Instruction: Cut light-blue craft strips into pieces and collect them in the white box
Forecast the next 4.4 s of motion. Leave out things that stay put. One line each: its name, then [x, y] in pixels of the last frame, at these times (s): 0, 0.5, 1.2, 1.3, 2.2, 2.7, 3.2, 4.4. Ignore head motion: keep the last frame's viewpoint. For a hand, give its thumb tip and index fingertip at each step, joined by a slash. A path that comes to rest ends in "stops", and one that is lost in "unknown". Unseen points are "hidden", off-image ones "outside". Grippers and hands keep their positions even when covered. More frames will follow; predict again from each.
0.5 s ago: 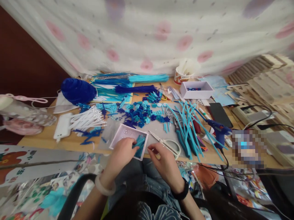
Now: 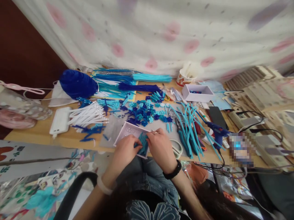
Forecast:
bunch of short light-blue pieces: [143, 144] [142, 144] [138, 146] [137, 146] [143, 144] [142, 146] [138, 147] [141, 147]
left hand: [141, 147]/[143, 147] [138, 142]/[142, 139] [134, 143]/[136, 144] [131, 139]/[136, 140] [138, 134]/[143, 134] [136, 137]/[144, 136] [137, 140]/[142, 138] [134, 137]/[138, 136]
right hand: [148, 138]/[147, 140] [147, 139]/[145, 140] [145, 140]/[140, 141] [146, 141]/[139, 142] [148, 139]/[145, 138] [148, 141]/[144, 140] [141, 140]/[141, 139] [176, 151]/[173, 150]

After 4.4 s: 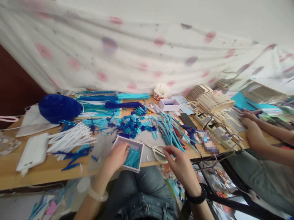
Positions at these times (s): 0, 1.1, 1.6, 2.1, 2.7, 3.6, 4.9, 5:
bundle of long light-blue strips: [169, 130] [171, 126] [177, 121] [183, 117] [162, 130] [172, 160] [174, 170] [174, 170]
right hand: [164, 151]/[161, 152] [168, 131]/[167, 131] [175, 114]/[174, 119] [185, 108]/[180, 114] [159, 133]/[159, 135] [164, 161]/[167, 164] [161, 152]/[157, 156] [160, 151]/[156, 155]

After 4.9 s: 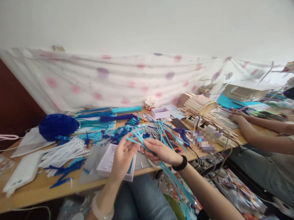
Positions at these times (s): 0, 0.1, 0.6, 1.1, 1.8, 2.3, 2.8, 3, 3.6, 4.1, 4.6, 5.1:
bundle of long light-blue strips: [158, 160] [158, 161] [155, 159] [153, 159] [149, 159] [150, 159] [152, 160] [150, 158] [150, 159] [149, 162] [149, 164] [148, 164]
left hand: [139, 141]/[134, 131] [138, 139]/[130, 134] [137, 137]/[136, 140] [135, 136]/[132, 135] [134, 135]/[129, 126] [129, 133]/[130, 128] [136, 138]/[136, 130] [137, 137]/[136, 129] [135, 139]/[134, 129] [133, 136]/[130, 127] [134, 137]/[128, 126] [136, 140]/[141, 135]
right hand: [143, 141]/[143, 150] [142, 141]/[142, 150] [142, 141]/[142, 149] [138, 145]/[139, 156] [136, 146]/[140, 160] [137, 144]/[141, 159] [139, 144]/[140, 151] [139, 144]/[140, 150] [138, 144]/[141, 152] [136, 146]/[140, 158] [135, 148]/[136, 158] [137, 150]/[141, 161]

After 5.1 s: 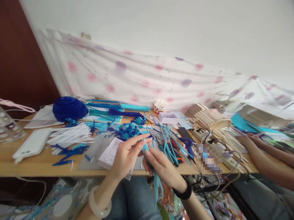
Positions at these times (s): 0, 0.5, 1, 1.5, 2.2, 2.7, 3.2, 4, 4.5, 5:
bundle of long light-blue strips: [153, 169] [154, 167] [155, 167] [152, 166] [146, 155] [147, 158] [149, 160] [150, 162] [148, 161] [143, 158]
left hand: [146, 140]/[150, 136] [145, 142]/[146, 132] [146, 142]/[143, 127] [143, 142]/[144, 134] [130, 131]/[130, 133] [139, 137]/[139, 131] [139, 140]/[142, 134] [141, 142]/[141, 133] [137, 141]/[135, 130] [136, 140]/[135, 130]
right hand: [145, 151]/[145, 164] [145, 149]/[147, 161] [145, 148]/[144, 159] [141, 149]/[141, 160] [141, 150]/[144, 163] [142, 146]/[141, 156] [145, 148]/[144, 160] [143, 147]/[146, 161] [143, 146]/[143, 159] [136, 149]/[137, 160]

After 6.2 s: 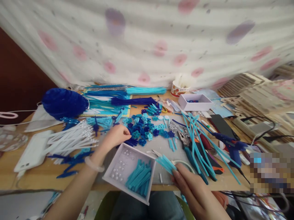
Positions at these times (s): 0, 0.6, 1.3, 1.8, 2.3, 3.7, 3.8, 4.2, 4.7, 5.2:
bundle of long light-blue strips: [180, 179] [194, 197] outside outside outside outside outside outside outside outside
short dark-blue strip piece: [129, 133] [126, 120] outside outside outside outside [142, 218] [141, 209] [164, 218] outside
left hand: [132, 135]/[130, 138] [135, 124]/[135, 125] outside outside unknown
right hand: [174, 175]/[168, 183] [187, 189]/[180, 195] outside outside outside outside outside outside [170, 217]/outside outside

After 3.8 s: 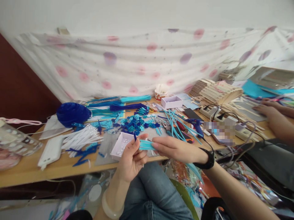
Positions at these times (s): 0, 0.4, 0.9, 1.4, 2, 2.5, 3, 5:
bundle of long light-blue strips: [168, 151] [167, 149] [167, 150] [170, 152] [162, 151] [160, 150] [159, 151] [163, 151]
short dark-blue strip piece: [135, 137] [135, 140] [145, 140] [154, 147] [143, 137] [143, 135] [143, 134] [152, 131]
left hand: [140, 139]/[145, 138] [137, 135]/[142, 137] [138, 138]/[142, 139] [147, 143]/[145, 137] [147, 139]/[145, 138] [146, 136]/[146, 136] [147, 133]/[147, 137] unknown
right hand: [151, 145]/[156, 154] [149, 144]/[157, 153] [149, 142]/[156, 152] [151, 140]/[156, 153] [150, 144]/[153, 153] [150, 141]/[151, 150] [150, 139]/[150, 149] [156, 135]/[157, 145]

